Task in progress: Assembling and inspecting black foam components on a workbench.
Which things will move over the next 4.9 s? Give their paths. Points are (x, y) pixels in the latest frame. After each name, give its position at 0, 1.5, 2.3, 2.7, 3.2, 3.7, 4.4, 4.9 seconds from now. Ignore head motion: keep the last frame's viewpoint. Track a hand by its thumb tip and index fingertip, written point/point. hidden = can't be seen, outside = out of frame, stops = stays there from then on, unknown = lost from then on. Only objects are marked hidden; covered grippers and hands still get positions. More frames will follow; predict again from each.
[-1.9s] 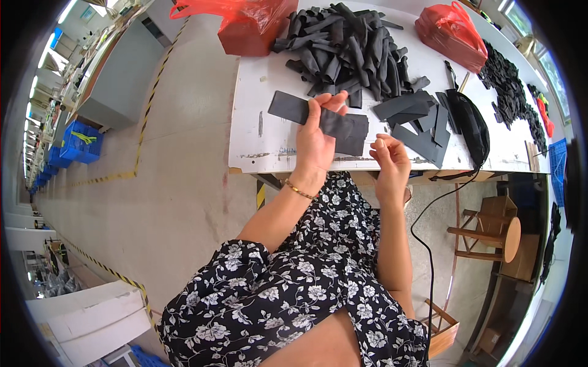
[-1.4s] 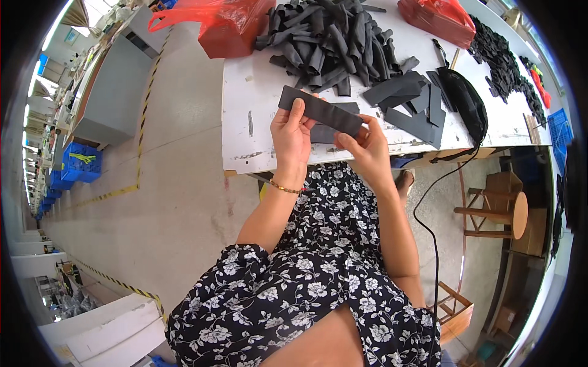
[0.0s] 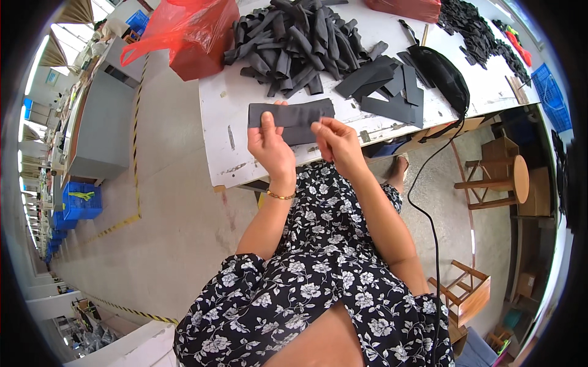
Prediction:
black fabric sleeve: (285, 116) (277, 139) (301, 124) (304, 126) (305, 113) (319, 101) stops
black fabric sleeve: hidden hidden hidden hidden hidden (236, 53) (250, 65) (289, 98)
left hand: (264, 113)/(269, 110) (250, 122)/(259, 116) (276, 123)/(281, 127) (298, 132)/(302, 139) (277, 120)/(268, 119) (242, 55)/(242, 63) (246, 65)/(247, 67) (278, 95)/(281, 102)
right hand: (322, 123)/(319, 123) (316, 149)/(317, 141) (343, 132)/(344, 115) (337, 132)/(334, 126) (334, 107)/(334, 98) (343, 16)/outside (342, 91)/(345, 80) (321, 104)/(319, 99)

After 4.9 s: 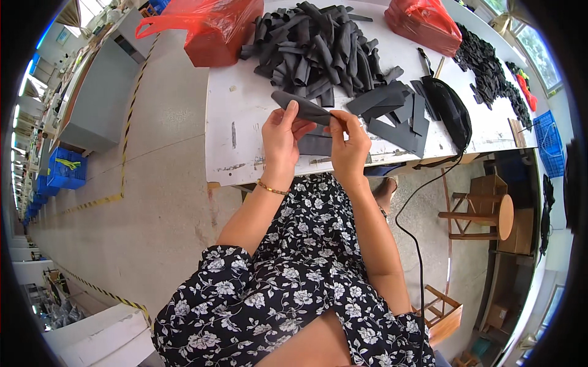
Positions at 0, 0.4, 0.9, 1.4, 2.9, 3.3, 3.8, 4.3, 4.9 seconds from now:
black fabric sleeve: (302, 107) (301, 112) (314, 113) (337, 112) (344, 101) (343, 112) (313, 105) (322, 106) (323, 107)
flat black insert strip: hidden hidden hidden hidden (410, 107) (362, 127) (374, 127) (363, 132) (367, 142)
left hand: (292, 102)/(292, 109) (300, 110)/(299, 108) (311, 110)/(313, 105) (334, 109)/(337, 109) (351, 101)/(351, 97) (351, 118)/(353, 114) (315, 98)/(320, 99) (330, 103)/(331, 100) (337, 107)/(332, 102)
right hand: (333, 120)/(332, 115) (325, 134)/(330, 136) (347, 130)/(345, 127) (361, 133)/(367, 120) (407, 128)/(408, 125) (366, 143)/(364, 122) (371, 141)/(375, 130) (366, 150)/(370, 125) (372, 157)/(375, 135)

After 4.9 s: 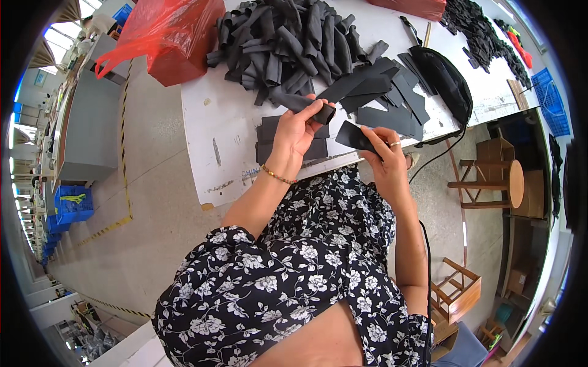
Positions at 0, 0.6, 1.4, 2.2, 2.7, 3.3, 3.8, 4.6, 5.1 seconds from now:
black fabric sleeve: (303, 105) (312, 108) (312, 105) (319, 107) (314, 105) (314, 101) (318, 101) (328, 114) (323, 111)
flat black insert strip: (356, 138) (353, 128) (358, 121) (372, 131) (364, 134) (358, 131) (356, 147) stops
left hand: (318, 102)/(313, 97) (328, 106)/(326, 100) (326, 102)/(327, 96) (332, 101)/(332, 97) (336, 105)/(328, 94) (350, 120)/(330, 95) (352, 110)/(359, 116) (335, 104)/(348, 113) (332, 104)/(349, 109)
right hand: (364, 153)/(365, 130) (368, 141)/(363, 123) (374, 131)/(371, 121) (372, 137)/(368, 121) (363, 143)/(364, 123) (358, 141)/(362, 121) (347, 149)/(356, 136) (352, 150)/(354, 143) (348, 155)/(358, 151)

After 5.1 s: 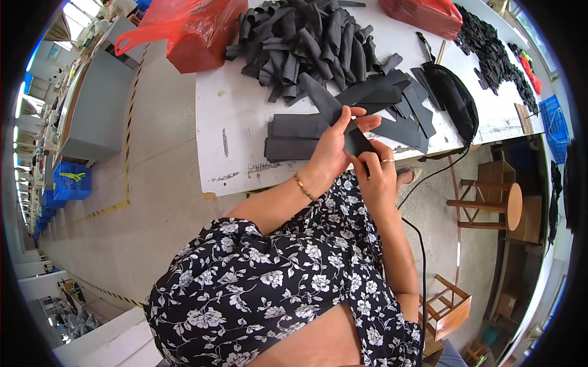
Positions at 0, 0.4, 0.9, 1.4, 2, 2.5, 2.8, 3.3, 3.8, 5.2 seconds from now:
black fabric sleeve: (334, 114) (331, 117) (330, 114) (326, 117) (333, 116) (332, 115) (331, 113) (327, 111) (336, 125) (303, 128)
left hand: (344, 108)/(360, 115) (337, 106)/(354, 116) (336, 102)/(351, 105) (345, 118)/(359, 122) (340, 101)/(355, 101) (342, 102)/(357, 103) (334, 98)/(354, 100) (325, 95)/(350, 94) (302, 94)/(312, 92) (268, 133)/(274, 121)
right hand: (354, 159)/(365, 156) (355, 166)/(366, 156) (369, 157)/(373, 156) (356, 154)/(360, 149) (366, 153)/(368, 151) (368, 148)/(369, 144) (366, 148)/(367, 145) (361, 136)/(362, 142) (368, 139)/(373, 138) (335, 143)/(331, 137)

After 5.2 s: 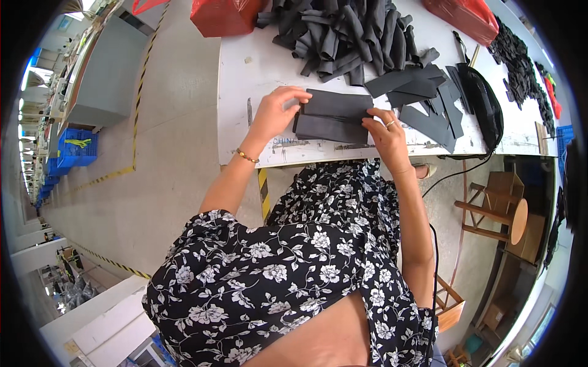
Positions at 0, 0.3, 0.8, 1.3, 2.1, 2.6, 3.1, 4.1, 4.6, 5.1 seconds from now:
black fabric sleeve: (337, 105) (338, 102) (344, 103) (352, 96) (348, 100) (348, 112) stops
black fabric sleeve: hidden hidden hidden hidden hidden (311, 21) (311, 29) (311, 49) (334, 60) (337, 69)
flat black insert strip: hidden hidden hidden hidden hidden hidden (392, 84) (378, 93) (381, 95) (387, 96)
left hand: (298, 105)/(307, 93) (304, 92)/(307, 81) (332, 108)/(340, 87) (327, 77)/(322, 76) (335, 107)/(339, 109) (321, 29)/(311, 35) (333, 43)/(330, 46) (322, 51)/(329, 47) (339, 60)/(348, 58) (366, 85)/(352, 60)
right hand: (368, 125)/(365, 119) (385, 112)/(384, 105) (370, 99)/(373, 84) (363, 106)/(357, 105) (356, 109)/(353, 106) (402, 93)/(403, 91) (394, 91)/(390, 81) (379, 112)/(391, 86) (390, 112)/(384, 91) (383, 107)/(384, 80)

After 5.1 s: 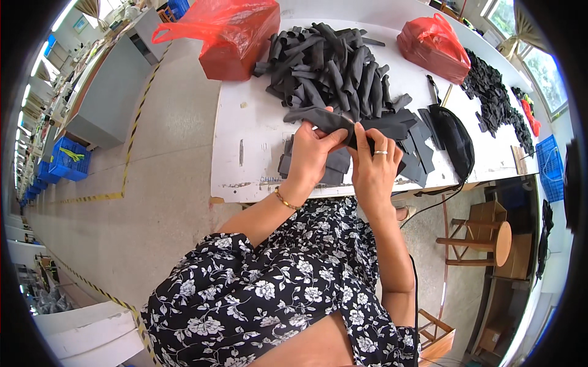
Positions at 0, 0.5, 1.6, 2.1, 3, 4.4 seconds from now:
black fabric sleeve: (319, 118) (317, 121) (326, 129) (325, 127) (326, 140) (334, 156)
flat black insert strip: (359, 140) (350, 157) hidden hidden hidden hidden
left hand: (342, 132)/(332, 111) (345, 125)/(358, 132) (341, 120)/(358, 125) (339, 117)/(357, 122) (299, 114)/(301, 113) (283, 89)/(310, 93)
right hand: (356, 150)/(357, 127) (344, 163)/(353, 149) (360, 161)/(365, 160) (353, 159)/(360, 152) (354, 142)/(354, 145) (394, 138)/(402, 126)

